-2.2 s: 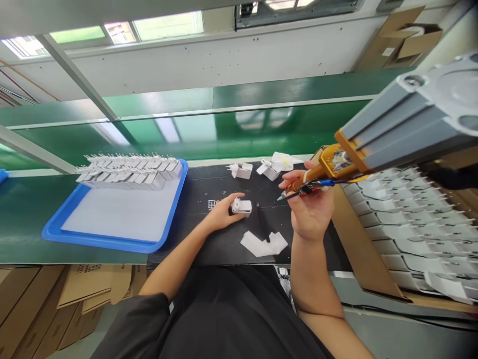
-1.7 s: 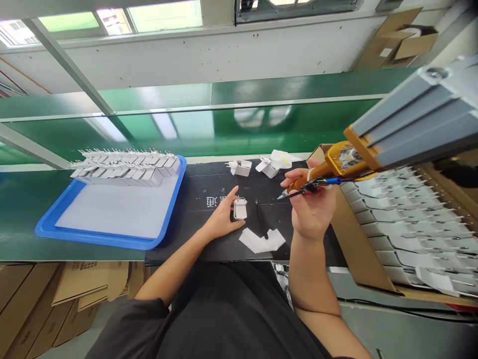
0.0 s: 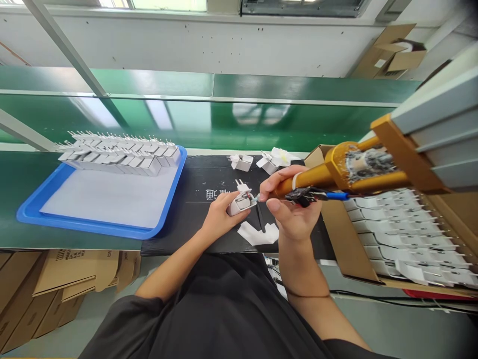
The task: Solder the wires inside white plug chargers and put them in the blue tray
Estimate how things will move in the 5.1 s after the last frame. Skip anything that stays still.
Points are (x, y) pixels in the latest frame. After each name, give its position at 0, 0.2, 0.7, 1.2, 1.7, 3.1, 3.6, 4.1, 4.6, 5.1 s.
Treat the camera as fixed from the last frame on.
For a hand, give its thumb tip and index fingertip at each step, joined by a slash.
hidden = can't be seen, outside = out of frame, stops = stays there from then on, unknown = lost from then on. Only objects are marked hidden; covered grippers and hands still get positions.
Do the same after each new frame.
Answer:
gold and grey dispensing tool: (373, 165) (368, 164) hidden (339, 171) (319, 174) (328, 131) (337, 104) stops
white plug charger: (240, 202) (239, 203) (243, 204) (245, 204) (237, 202) (219, 216) (226, 211) (222, 210) stops
left hand: (248, 210)/(245, 195) (247, 211)/(244, 194) (252, 209)/(247, 196) (258, 209)/(251, 196) (247, 212)/(239, 198) (225, 216)/(227, 208) (233, 222)/(226, 204) (232, 216)/(217, 188) (232, 212)/(217, 188) (231, 212)/(214, 188)
right hand: (265, 203)/(280, 175) (263, 202)/(281, 174) (253, 211)/(271, 178) (255, 206)/(269, 179) (280, 213)/(281, 171) (298, 164)/(320, 140) (269, 197)/(275, 177) (236, 220)/(226, 205) (236, 214)/(227, 196) (238, 214)/(228, 200)

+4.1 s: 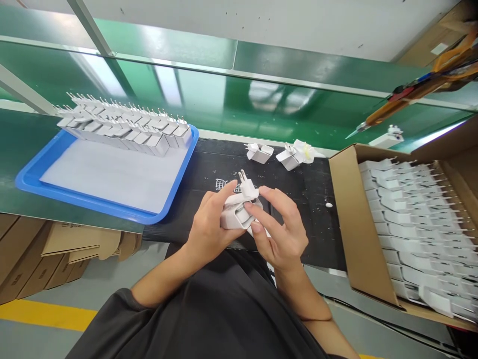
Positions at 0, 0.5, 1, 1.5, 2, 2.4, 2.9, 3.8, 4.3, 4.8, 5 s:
white plug charger: (240, 209) (240, 206) (240, 207) (235, 200) (219, 196) (227, 198) (229, 204) (233, 203) (230, 213) stops
left hand: (248, 217)/(237, 184) (249, 212)/(238, 185) (248, 212)/(235, 184) (239, 210)/(221, 178) (226, 203)/(211, 180) (233, 208)/(222, 181) (234, 207)/(230, 194) (239, 216)/(231, 197) (236, 228)/(231, 204) (235, 214)/(231, 192) (231, 210)/(230, 193)
right hand: (253, 223)/(246, 206) (255, 217)/(249, 196) (257, 217)/(250, 201) (284, 205)/(288, 197) (336, 207)/(331, 208) (331, 206)/(328, 206) (328, 205)/(326, 208) (292, 208)/(302, 192) (236, 220)/(234, 203) stops

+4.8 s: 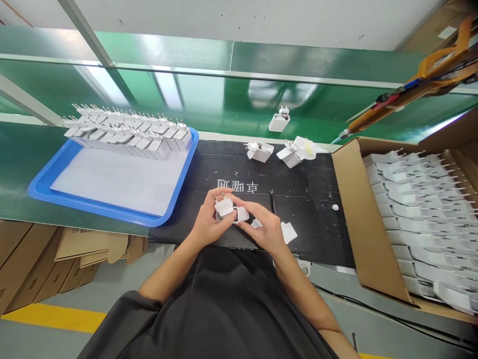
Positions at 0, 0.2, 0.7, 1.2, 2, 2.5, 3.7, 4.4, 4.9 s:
gold and grey dispensing tool: (433, 80) (433, 80) (433, 80) (433, 80) (433, 80) (433, 80) (436, 73) (471, 143) hidden
white plug charger: (231, 210) (232, 210) (238, 210) (236, 210) (207, 173) (199, 175) stops
white plug charger: (279, 121) (279, 121) (279, 121) (279, 121) (232, 115) (221, 116) (235, 215) (236, 220) (239, 204)
left hand: (237, 213)/(232, 192) (233, 210)/(231, 193) (235, 214)/(241, 195) (241, 219)/(239, 198) (209, 179)/(200, 158) (207, 181)/(192, 162) (241, 211)/(239, 204) (239, 220)/(239, 210) (244, 214)/(239, 197)
right hand: (238, 221)/(237, 205) (238, 220)/(236, 205) (239, 218)/(239, 205) (237, 217)/(235, 205) (232, 113)/(237, 111) (225, 122)/(227, 111) (345, 121)/(358, 103) (319, 184)/(344, 154) (316, 208)/(366, 164)

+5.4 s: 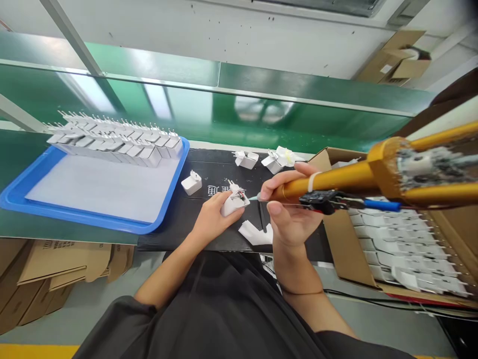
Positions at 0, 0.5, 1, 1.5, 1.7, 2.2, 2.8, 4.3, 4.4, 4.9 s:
gold and grey dispensing tool: (392, 172) (395, 176) (398, 181) hidden hidden (399, 193) (386, 165) (400, 168) (399, 168) (407, 170)
white plug charger: (235, 201) (238, 201) (238, 200) (245, 202) (245, 203) (237, 201) (218, 207) (222, 208) (224, 208) (204, 191)
left hand: (242, 209)/(238, 194) (245, 211)/(241, 194) (247, 210)/(241, 194) (257, 214)/(251, 194) (259, 214)/(252, 194) (246, 211)/(241, 197) (227, 211)/(220, 206) (227, 214)/(223, 199) (226, 214)/(223, 199) (210, 195)/(204, 183)
right hand: (266, 204)/(299, 169) (271, 204)/(297, 171) (263, 213)/(292, 174) (260, 217)/(286, 177) (263, 214)/(285, 179) (288, 229)/(294, 181) (301, 200)/(326, 166) (308, 199)/(329, 170) (307, 200)/(330, 170) (310, 199)/(335, 171)

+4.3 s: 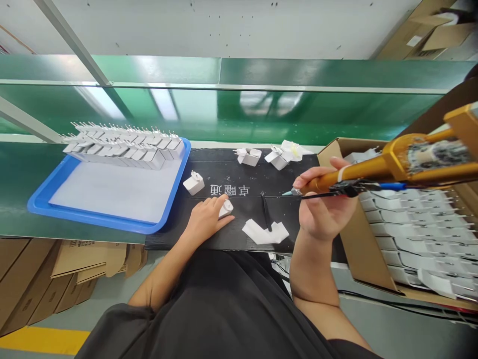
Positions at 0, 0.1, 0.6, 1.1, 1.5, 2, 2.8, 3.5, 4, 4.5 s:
gold and grey dispensing tool: (407, 160) (405, 160) (411, 160) (391, 163) (397, 161) (406, 163) (384, 168) (378, 174) (385, 164) (348, 175)
white plug charger: (193, 183) (193, 183) (195, 182) (184, 176) (158, 153) (157, 156) (146, 159) (152, 162) (156, 159) (140, 169)
white plug charger: (226, 207) (227, 207) (206, 191) (197, 183) (172, 156) (170, 160) (166, 161) (168, 165) (171, 163) (168, 165)
left hand: (230, 214)/(226, 198) (230, 213)/(226, 198) (213, 195)/(206, 183) (199, 186)/(191, 166) (176, 163)/(166, 148) (176, 163)/(160, 143) (168, 165)/(150, 153) (171, 172)/(155, 159) (166, 163)/(156, 154) (122, 157)/(159, 160)
right hand: (308, 197)/(331, 165) (307, 198)/(332, 165) (310, 197)/(338, 165) (309, 196)/(338, 165) (311, 196)/(339, 165) (313, 195)/(338, 166) (314, 195)/(343, 165) (316, 195)/(346, 165) (310, 194)/(340, 164) (311, 192)/(341, 161)

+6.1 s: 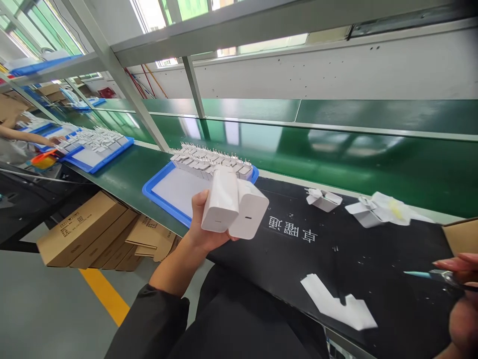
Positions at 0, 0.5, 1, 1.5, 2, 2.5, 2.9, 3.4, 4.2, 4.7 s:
white plug charger: (221, 200) (230, 204) (230, 177) (224, 177) hidden hidden hidden hidden hidden hidden
white plug charger: (249, 210) (254, 199) (241, 182) (235, 184) (244, 177) hidden hidden hidden hidden hidden
white plug charger: (324, 200) (324, 200) (324, 200) (324, 200) (324, 200) (322, 207) (307, 209) (306, 208) (315, 233) (316, 235)
left hand: (210, 186)/(240, 193) (219, 195)/(235, 188) (241, 187)/(231, 175) (235, 196)/(230, 177) (248, 186)/(249, 171) (312, 202)/(326, 204) (298, 205)/(307, 175) (313, 219)/(294, 187) (324, 248)/(322, 231) (325, 250)/(322, 230)

